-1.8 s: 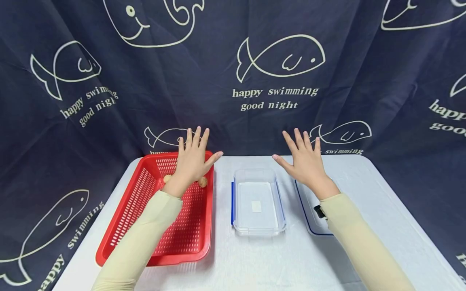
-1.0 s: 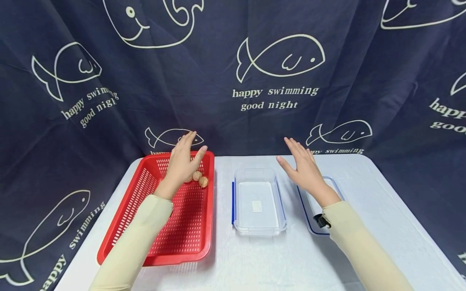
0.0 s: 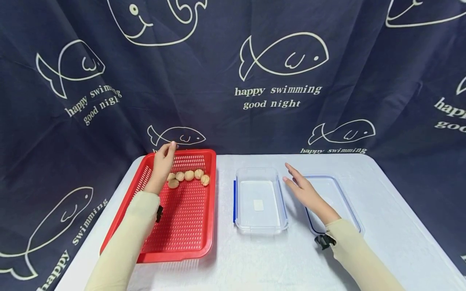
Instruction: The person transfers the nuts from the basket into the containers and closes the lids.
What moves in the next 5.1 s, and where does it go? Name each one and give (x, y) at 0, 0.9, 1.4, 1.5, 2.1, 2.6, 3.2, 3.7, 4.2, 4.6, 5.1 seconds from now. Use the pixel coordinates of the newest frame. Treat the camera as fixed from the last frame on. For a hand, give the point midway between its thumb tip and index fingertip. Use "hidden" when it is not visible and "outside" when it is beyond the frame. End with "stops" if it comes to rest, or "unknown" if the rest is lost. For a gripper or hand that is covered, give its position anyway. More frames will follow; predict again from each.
tan walnut: (171, 177) (171, 177) (171, 177) (171, 177) (171, 176) (172, 172) (176, 167) (187, 159) (207, 151) (227, 146) (254, 147)
left hand: (179, 143) (168, 163) (172, 171) (173, 173) (174, 176) (174, 172) (177, 165) (188, 158) (208, 149) (229, 145) (256, 145)
right hand: (290, 171) (284, 185) stops

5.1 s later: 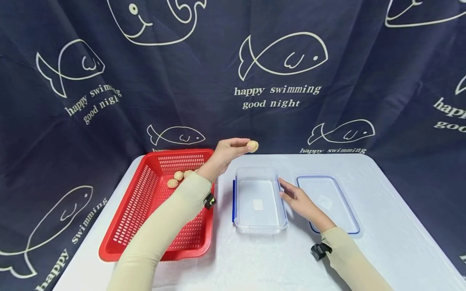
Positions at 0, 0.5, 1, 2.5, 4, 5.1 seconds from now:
tan walnut: (253, 146) (267, 155) (268, 167) (268, 203) stops
left hand: (255, 145) (270, 154) (272, 166) (267, 163) (200, 145) (178, 167)

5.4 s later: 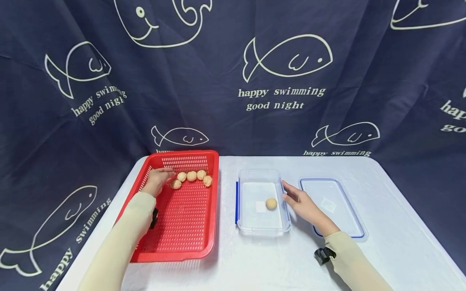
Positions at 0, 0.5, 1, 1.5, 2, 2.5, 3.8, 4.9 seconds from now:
tan walnut: (176, 184) (176, 184) (177, 184) (178, 185) (179, 180) (182, 168) (234, 156) (279, 200)
left hand: (176, 173) (178, 181) (181, 184) (181, 185) (181, 180) (184, 167) (236, 157) (282, 200)

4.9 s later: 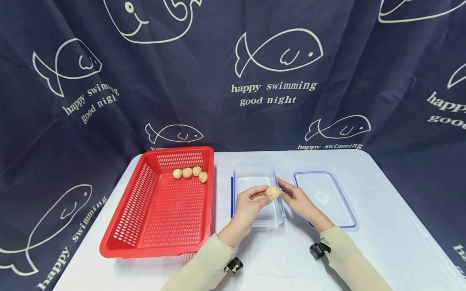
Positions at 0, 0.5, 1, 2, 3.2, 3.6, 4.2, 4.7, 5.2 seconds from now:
tan walnut: (272, 193) (271, 203) (273, 213) (261, 219) stops
left hand: (276, 193) (274, 204) (276, 213) (270, 186) (190, 152) (179, 160) (177, 171) (180, 174) (180, 174)

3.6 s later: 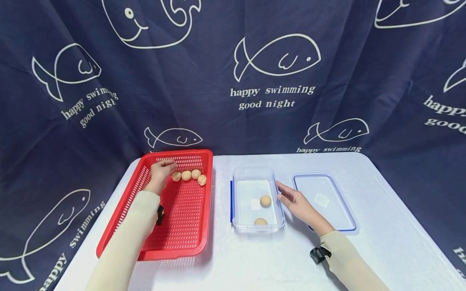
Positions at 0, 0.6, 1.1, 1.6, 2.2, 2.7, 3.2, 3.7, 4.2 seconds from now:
tan walnut: (176, 176) (176, 176) (177, 177) (177, 176) (176, 172) (181, 162) (201, 152) (230, 148) (250, 153)
left hand: (178, 163) (176, 175) (179, 178) (179, 178) (178, 173) (183, 162) (204, 152) (232, 148) (253, 154)

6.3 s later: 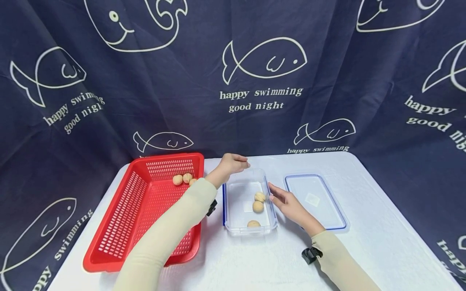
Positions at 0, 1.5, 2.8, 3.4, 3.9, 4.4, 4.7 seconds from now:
tan walnut: (178, 179) (178, 179) (178, 179) (178, 180) (177, 178) (176, 173) (177, 169)
left hand: (254, 164) (188, 155) (179, 180) (180, 182) (180, 180) (178, 175) (178, 170)

